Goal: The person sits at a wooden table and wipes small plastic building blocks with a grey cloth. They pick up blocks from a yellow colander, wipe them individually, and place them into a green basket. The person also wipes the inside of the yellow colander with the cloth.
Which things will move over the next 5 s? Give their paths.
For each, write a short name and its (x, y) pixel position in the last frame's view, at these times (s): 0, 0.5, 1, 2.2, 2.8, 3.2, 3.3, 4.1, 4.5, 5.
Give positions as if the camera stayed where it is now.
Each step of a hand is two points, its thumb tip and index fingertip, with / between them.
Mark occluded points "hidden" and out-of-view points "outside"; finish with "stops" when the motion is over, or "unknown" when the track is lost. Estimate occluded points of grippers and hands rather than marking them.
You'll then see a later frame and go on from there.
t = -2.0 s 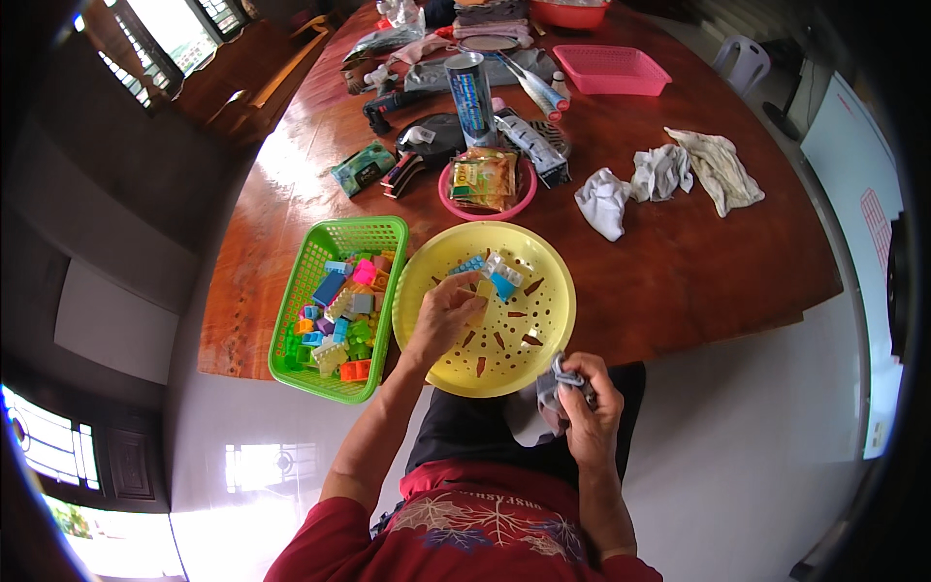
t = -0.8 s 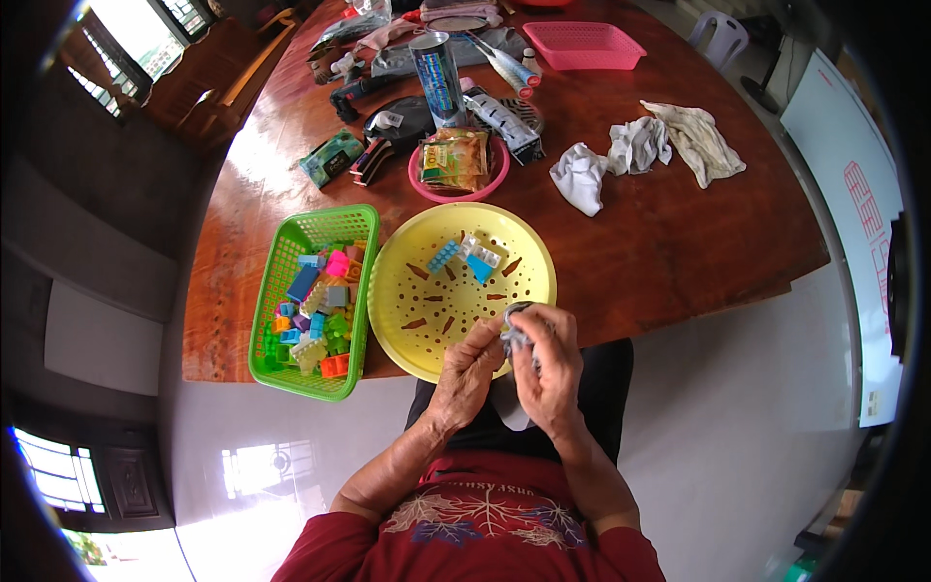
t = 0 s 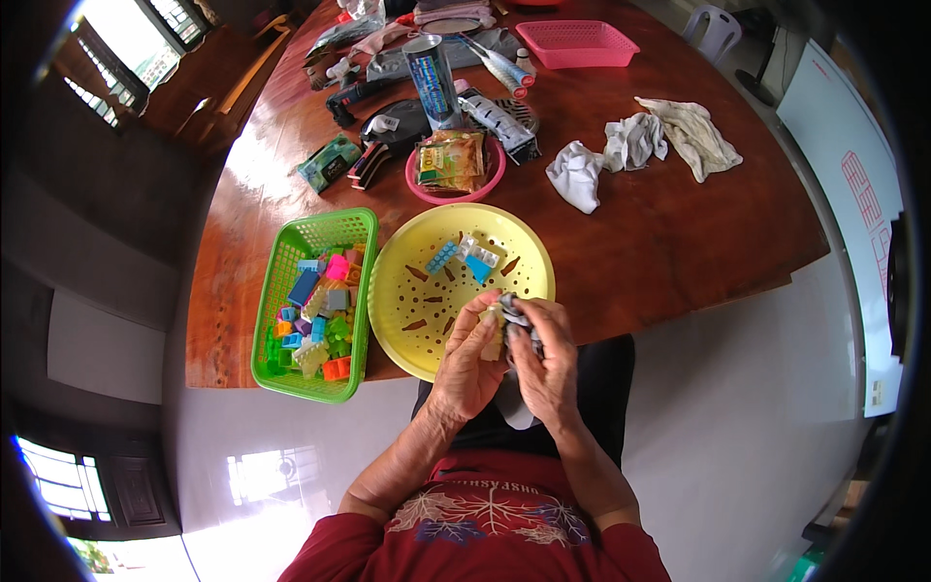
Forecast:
grey cloth: (519, 329) (495, 359) (474, 331) (488, 360) (497, 347) (492, 386) (504, 340) (499, 337) (505, 336) (497, 359)
long cream building block: (493, 332) (491, 322) (469, 309) (492, 319) (484, 317) (471, 334) (478, 338) (482, 345) (485, 338) (486, 322)
left hand: (485, 315)/(494, 296) (473, 315)/(496, 302) (460, 312)/(480, 299) (469, 312)/(494, 307) (468, 314)/(485, 307) (457, 310)/(481, 305) (461, 311)/(489, 304) (467, 320)/(494, 312) (470, 316)/(497, 309) (462, 307)/(495, 304)
right hand: (516, 331)/(518, 302) (499, 374)/(492, 352) (475, 350)/(480, 310) (488, 364)/(489, 340) (489, 358)/(492, 333) (489, 391)/(486, 369) (499, 351)/(505, 325) (497, 355)/(492, 331) (510, 360)/(496, 324) (497, 371)/(491, 333)

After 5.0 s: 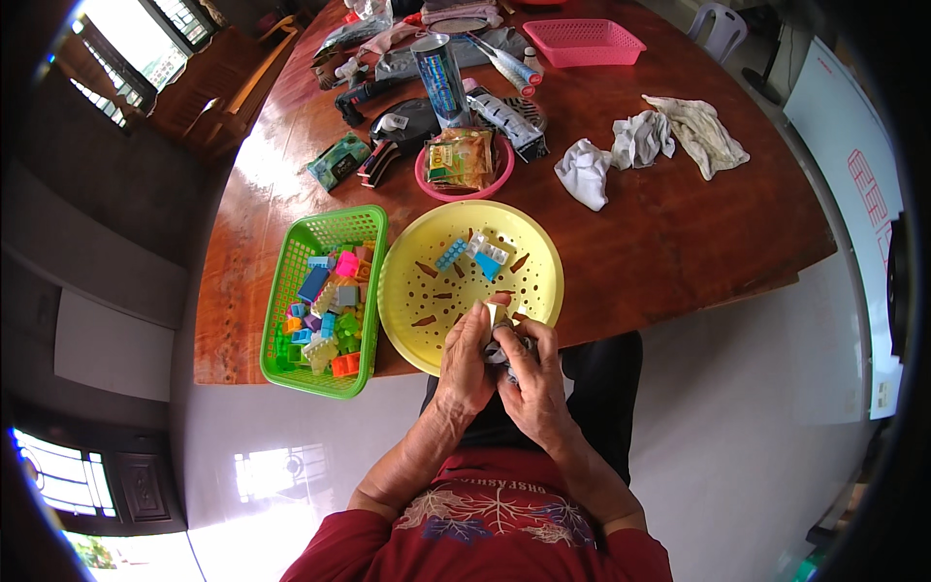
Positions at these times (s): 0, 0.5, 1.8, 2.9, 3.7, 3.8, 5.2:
grey cloth: (506, 355) (497, 367) (503, 369) (557, 361) (511, 332) (516, 315) (520, 307)
long cream building block: (496, 317) (484, 320) hidden (324, 295) stops
long light blue building block: (451, 255) (451, 255) (451, 255) hidden hidden (509, 350) (508, 342)
left hand: (472, 303)/(504, 300) (464, 308)/(492, 301) (481, 313)/(498, 302) (458, 262)/(453, 242) (483, 309)/(518, 305) (488, 314)/(514, 302) (518, 353)/(490, 322)
right hand: (506, 367)/(500, 329) (495, 381)/(487, 352) (498, 370)/(500, 349) (556, 358)/(558, 340) (515, 331)/(514, 307) (517, 313)/(522, 289) (515, 311)/(520, 291)

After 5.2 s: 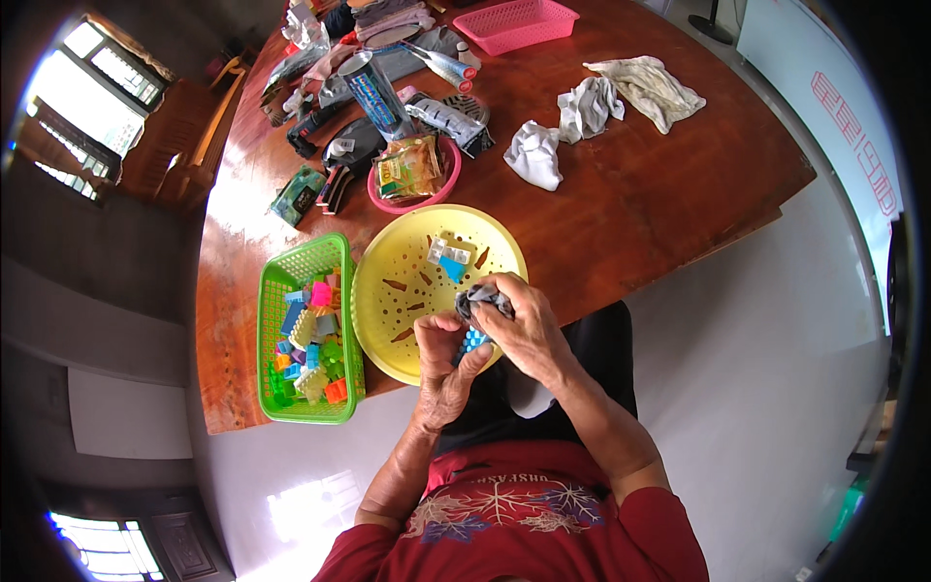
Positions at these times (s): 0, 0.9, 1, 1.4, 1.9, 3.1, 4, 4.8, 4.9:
grey cloth: (484, 304) (479, 337) (480, 337) (475, 360) (476, 366) (466, 355) (465, 347) (469, 385) (471, 387)
long light blue building block: (473, 342) (460, 357) (460, 348) (453, 327) (453, 330) (460, 326) hidden (439, 341) (438, 344)
left hand: (491, 350)/(457, 325) (452, 329)/(454, 318) (452, 328)/(450, 320) (439, 327)/(439, 319) (436, 324)/(441, 316) (438, 325)/(455, 319) (445, 334)/(451, 328) (411, 310)/(444, 315) (414, 312)/(448, 313)
right hand: (479, 309)/(482, 288) (482, 357)/(473, 323) (485, 358)/(469, 322) (480, 375)/(471, 345) (475, 378)/(460, 350) (465, 363)/(465, 342) (463, 343)/(466, 324) (465, 388)/(463, 365) (472, 384)/(467, 359)

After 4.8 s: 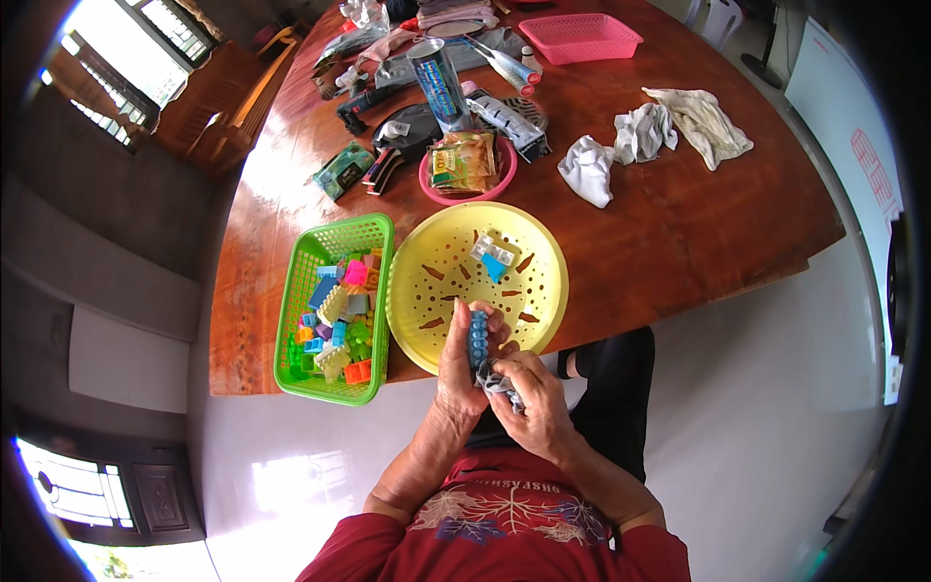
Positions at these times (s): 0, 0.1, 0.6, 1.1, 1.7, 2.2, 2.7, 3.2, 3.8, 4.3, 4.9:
grey cloth: (499, 386) (502, 387) (499, 360) (521, 343) (501, 344) (528, 389) (539, 389) (563, 354) (552, 327) (551, 337) (552, 336)
long light blue building block: (479, 338) (477, 340) (489, 334) (485, 357) (403, 320) (347, 293) stops
small bright blue building block: (493, 268) (493, 268) (493, 268) (493, 268) (493, 268) (493, 268) (500, 270) (511, 293) (523, 344) (522, 337) (524, 359)
left hand: (453, 302)/(485, 312) (456, 305)/(489, 311) (466, 313)/(502, 305) (463, 317)/(495, 307) (467, 310)/(508, 310) (368, 273)/(358, 269) (500, 282)/(495, 257) (512, 314)/(503, 282) (524, 367)/(521, 324) (516, 357)/(519, 322) (524, 371)/(519, 355)
right hand: (494, 388)/(498, 364) (503, 384)/(503, 359) (497, 370)/(490, 341) (519, 355)/(513, 325) (503, 354)/(496, 323) (527, 396)/(522, 373) (539, 393)/(538, 371) (552, 361)/(558, 336) (546, 320)/(545, 304) (536, 343)/(547, 319) (536, 336)/(542, 319)

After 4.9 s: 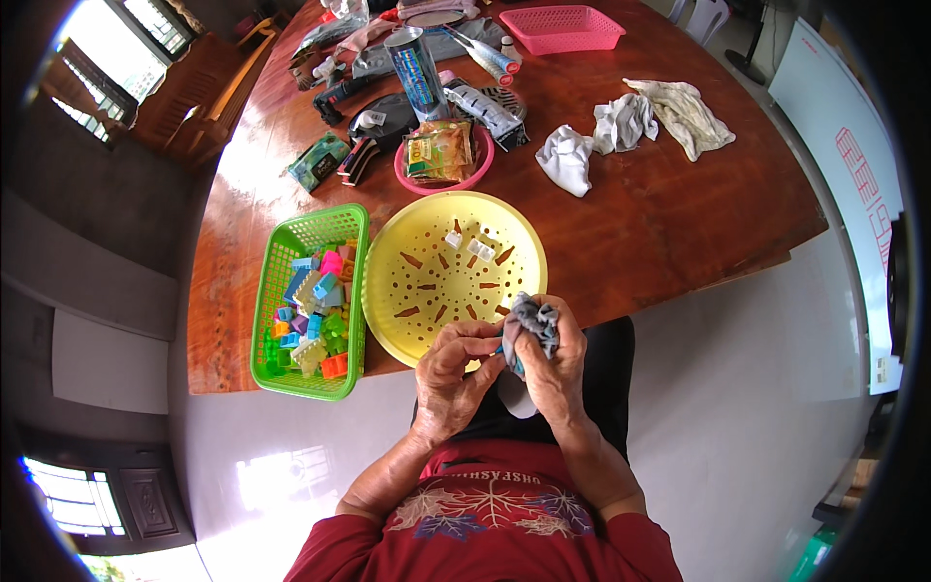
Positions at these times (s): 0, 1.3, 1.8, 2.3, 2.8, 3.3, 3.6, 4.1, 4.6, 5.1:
grey cloth: (531, 327) (511, 359) (516, 363) (528, 373) (506, 348) (549, 316) (493, 359) (517, 361) (530, 351) (525, 351)
small bright blue building block: (502, 351) (478, 348) (488, 347) (481, 325) (492, 329) (503, 333) (498, 323) (497, 343) (502, 338) (495, 356)
left hand: (502, 363)/(497, 347) (478, 350)/(480, 310) (479, 342)/(478, 331) (466, 323)/(470, 311) (483, 338)/(500, 324) (486, 328)/(500, 322) (475, 324)/(488, 321) (481, 337)/(497, 335) (483, 346)/(503, 335) (478, 340)/(500, 353)
right hand: (514, 328)/(520, 310) (502, 373)/(490, 334) (512, 378)/(512, 333) (514, 374)/(516, 352) (491, 347)/(501, 324) (545, 305)/(541, 292) (494, 375)/(490, 346) (508, 362)/(517, 339) (519, 343)/(528, 327) (509, 350)/(517, 329)

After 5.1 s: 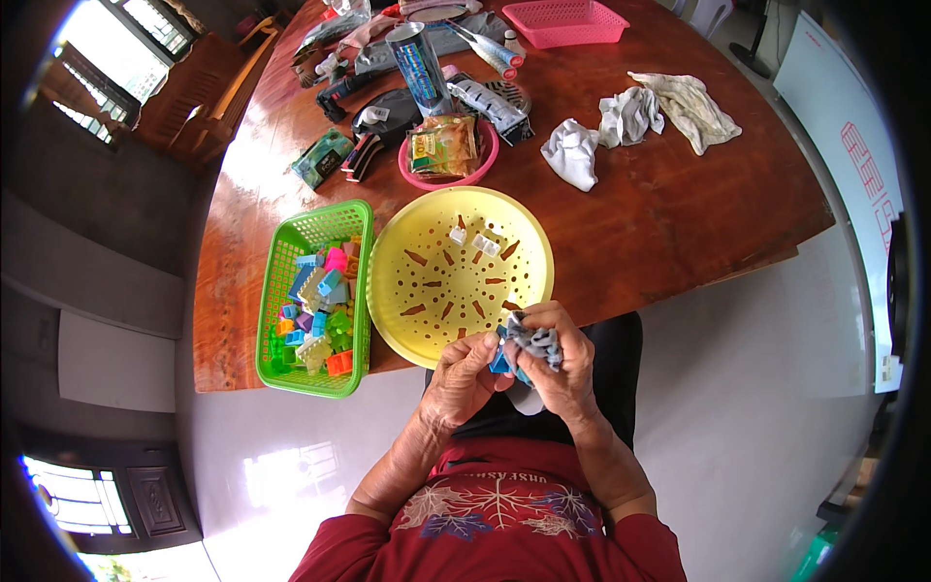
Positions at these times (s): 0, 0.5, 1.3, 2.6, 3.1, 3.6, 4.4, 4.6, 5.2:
grey cloth: (531, 348) (521, 360) (523, 380) (530, 373) (520, 378) (545, 376) (568, 367) (587, 334) (549, 336)
small bright blue building block: (500, 354) (496, 347) (499, 335) (494, 344) (492, 343) (325, 290) (303, 257) stops
small white building block: (458, 234) (458, 234) (458, 234) (458, 234) (458, 234) (458, 234) (454, 232) (476, 255) (522, 350)
left hand: (483, 336)/(506, 350) (482, 332)/(502, 339) (495, 352)/(493, 322) (476, 349)/(489, 324) (488, 355)/(492, 329) (347, 296)/(331, 276) (461, 235)/(451, 226) (470, 260)/(480, 242) (508, 335)/(526, 330)
right hand: (516, 347)/(523, 326) (514, 370)/(514, 336) (524, 393)/(510, 344) (518, 372)/(531, 349) (517, 365)/(512, 345) (545, 366)/(543, 357) (564, 369)/(567, 340) (579, 337)/(592, 303) (531, 326)/(540, 309)

